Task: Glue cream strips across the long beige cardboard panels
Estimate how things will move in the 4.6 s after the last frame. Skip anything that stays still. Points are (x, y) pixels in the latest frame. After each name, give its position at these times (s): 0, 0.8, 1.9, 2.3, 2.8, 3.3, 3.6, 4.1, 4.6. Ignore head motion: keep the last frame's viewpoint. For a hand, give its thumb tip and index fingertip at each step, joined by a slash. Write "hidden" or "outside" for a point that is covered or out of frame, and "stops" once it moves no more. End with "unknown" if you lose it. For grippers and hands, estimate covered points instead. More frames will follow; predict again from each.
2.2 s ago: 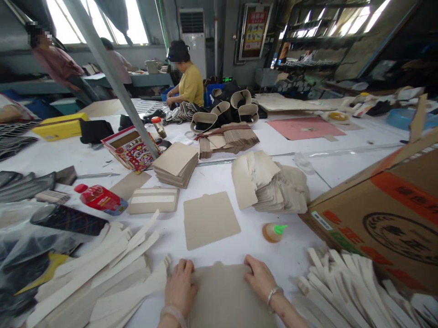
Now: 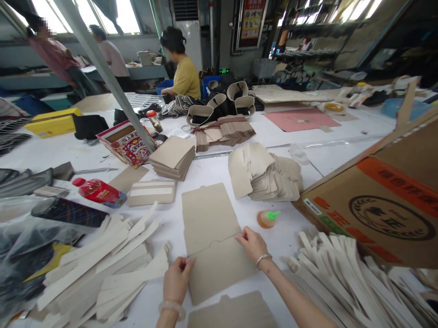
beige cardboard panel: (220, 267) (218, 257) hidden hidden hidden hidden hidden hidden hidden
beige cardboard panel: hidden outside (229, 296) (229, 297) (231, 294) hidden hidden hidden hidden
left hand: (192, 258)/(190, 269) (197, 313)/(197, 306) (199, 290)/(196, 303) (196, 297)/(191, 297) outside outside outside outside outside
right hand: (238, 236)/(244, 240) (252, 281)/(252, 276) (247, 263)/(252, 264) (251, 267)/(255, 263) outside (265, 305)/(270, 311) (261, 293)/(268, 298) (264, 292)/(269, 294) outside

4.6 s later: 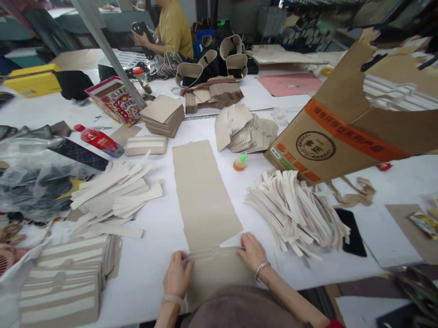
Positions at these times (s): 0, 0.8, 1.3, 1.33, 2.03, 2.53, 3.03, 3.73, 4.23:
stack of beige cardboard panels: (218, 273) (218, 273) (218, 273) (218, 273) (227, 277) (229, 271) (182, 260) (161, 226) (159, 232)
beige cardboard panel: (218, 270) (223, 257) (222, 252) (222, 252) (215, 246) stops
left hand: (189, 261)/(186, 260) (193, 257)/(195, 264) (192, 254)/(193, 258) (192, 253)/(193, 258) (205, 279)/(202, 261) (207, 291)/(203, 275) (148, 277)/(148, 268) (122, 248)/(127, 230) (136, 245)/(128, 231)
right hand: (241, 251)/(242, 247) (237, 227)/(238, 229) (236, 225)/(239, 228) (236, 225)/(239, 228) (249, 265)/(248, 254) (251, 270)/(249, 270) (187, 253)/(188, 250) (170, 220)/(164, 216) (161, 234)/(155, 218)

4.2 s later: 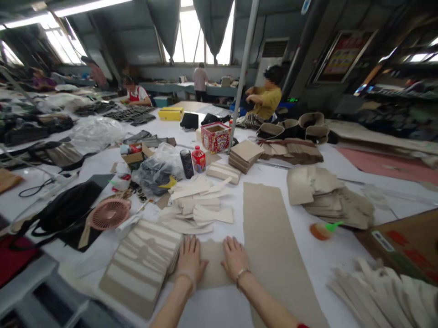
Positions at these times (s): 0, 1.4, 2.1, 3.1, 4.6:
stack of beige cardboard panels: (213, 264) (208, 288) (213, 289) (206, 296) (209, 297)
left hand: (204, 265)/(198, 244) (204, 304)/(192, 275) (217, 294)/(212, 268) (229, 286)/(229, 276) (225, 279)/(227, 276)
right hand: (226, 267)/(224, 245) (224, 315)/(227, 278) (236, 260)/(236, 247) (232, 302)/(224, 280) (238, 275)/(234, 279)

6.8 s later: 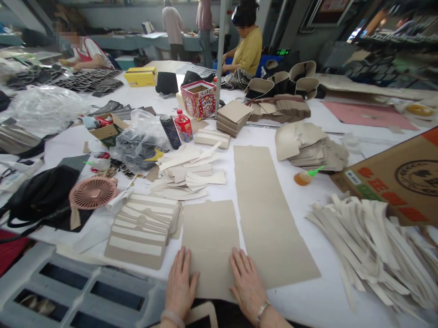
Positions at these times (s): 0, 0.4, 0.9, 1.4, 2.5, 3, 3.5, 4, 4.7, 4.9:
left hand: (193, 272)/(190, 252) (199, 279)/(205, 269) (181, 292)/(184, 281) (215, 263)/(219, 249) (219, 251)/(221, 243) (217, 254)/(224, 251) (221, 252)/(225, 253) (227, 248)/(225, 253) (226, 247)/(225, 251) (224, 247)/(224, 249)
right hand: (236, 286)/(230, 257) (236, 285)/(230, 257) (241, 283)/(234, 274) (238, 247)/(232, 246) (235, 245)/(237, 244) (232, 244)/(234, 244) (228, 244)/(228, 240) (228, 244)/(227, 241) (231, 243)/(230, 239) (238, 247)/(236, 236)

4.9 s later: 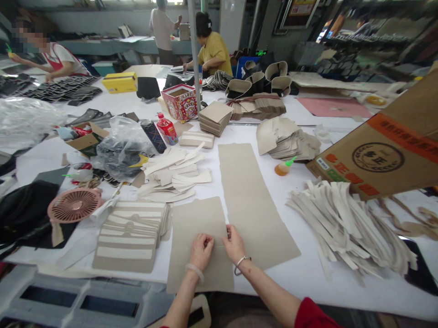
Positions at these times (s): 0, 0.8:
left hand: (212, 240)/(213, 243) (179, 276)/(181, 254)
right hand: (225, 239)/(223, 229) (227, 264)/(215, 248)

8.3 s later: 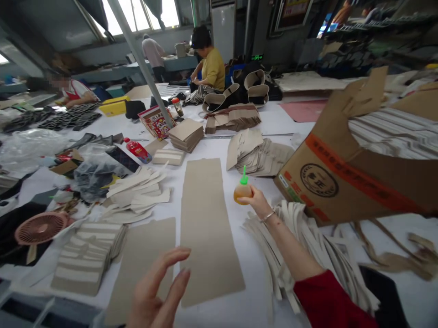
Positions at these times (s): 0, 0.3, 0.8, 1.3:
glue bottle with green nozzle: (243, 191) (270, 250) outside (277, 317)
left hand: (181, 279)/(180, 258) (208, 307)/(215, 286) (201, 305)/(212, 290) (209, 305)/(216, 289)
right hand: (239, 199)/(241, 191) (274, 257)/(272, 242) outside (276, 327)/(291, 306)

